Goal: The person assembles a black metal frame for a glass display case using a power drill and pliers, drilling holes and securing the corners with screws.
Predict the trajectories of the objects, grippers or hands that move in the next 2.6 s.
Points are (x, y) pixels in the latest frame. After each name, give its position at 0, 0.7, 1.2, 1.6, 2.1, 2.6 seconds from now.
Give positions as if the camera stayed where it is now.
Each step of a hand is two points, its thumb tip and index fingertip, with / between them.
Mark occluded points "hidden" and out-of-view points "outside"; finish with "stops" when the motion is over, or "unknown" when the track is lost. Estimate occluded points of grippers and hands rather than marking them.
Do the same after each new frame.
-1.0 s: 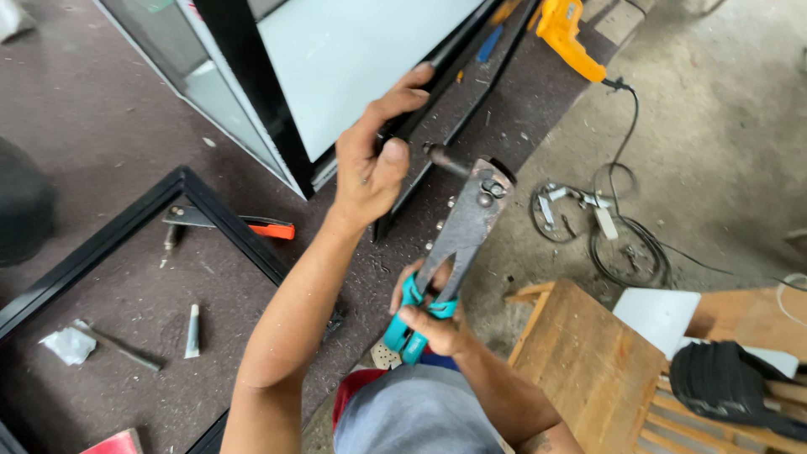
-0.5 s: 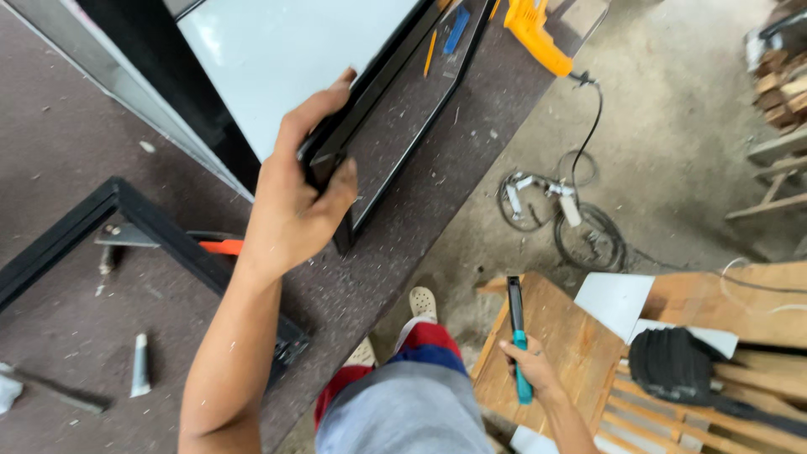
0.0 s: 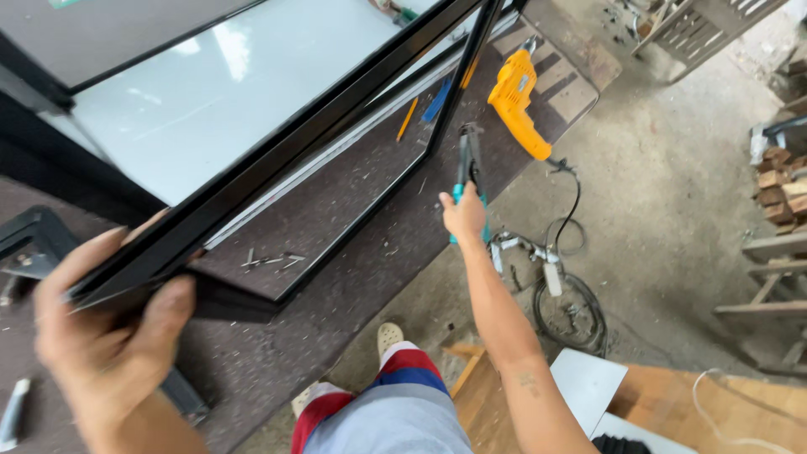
hand riveter with teal handles: (469, 183) (441, 190) stops
yellow power drill: (514, 98) (510, 85) (613, 163) (554, 305) (412, 389) (392, 365)
black rectangular metal frame: (309, 139) (325, 122) (296, 126) (276, 141) (291, 129) (281, 130)
left hand: (180, 290)/(116, 255) (167, 288)/(139, 237) (135, 242)/(130, 213) (120, 237)/(124, 208) (99, 244)/(123, 213) (102, 242)/(134, 216)
right hand: (439, 194)/(465, 178) (503, 112)/(520, 92) (574, 209)/(573, 191) (518, 358)/(508, 313) (465, 422)/(465, 370) (446, 403)/(451, 361)

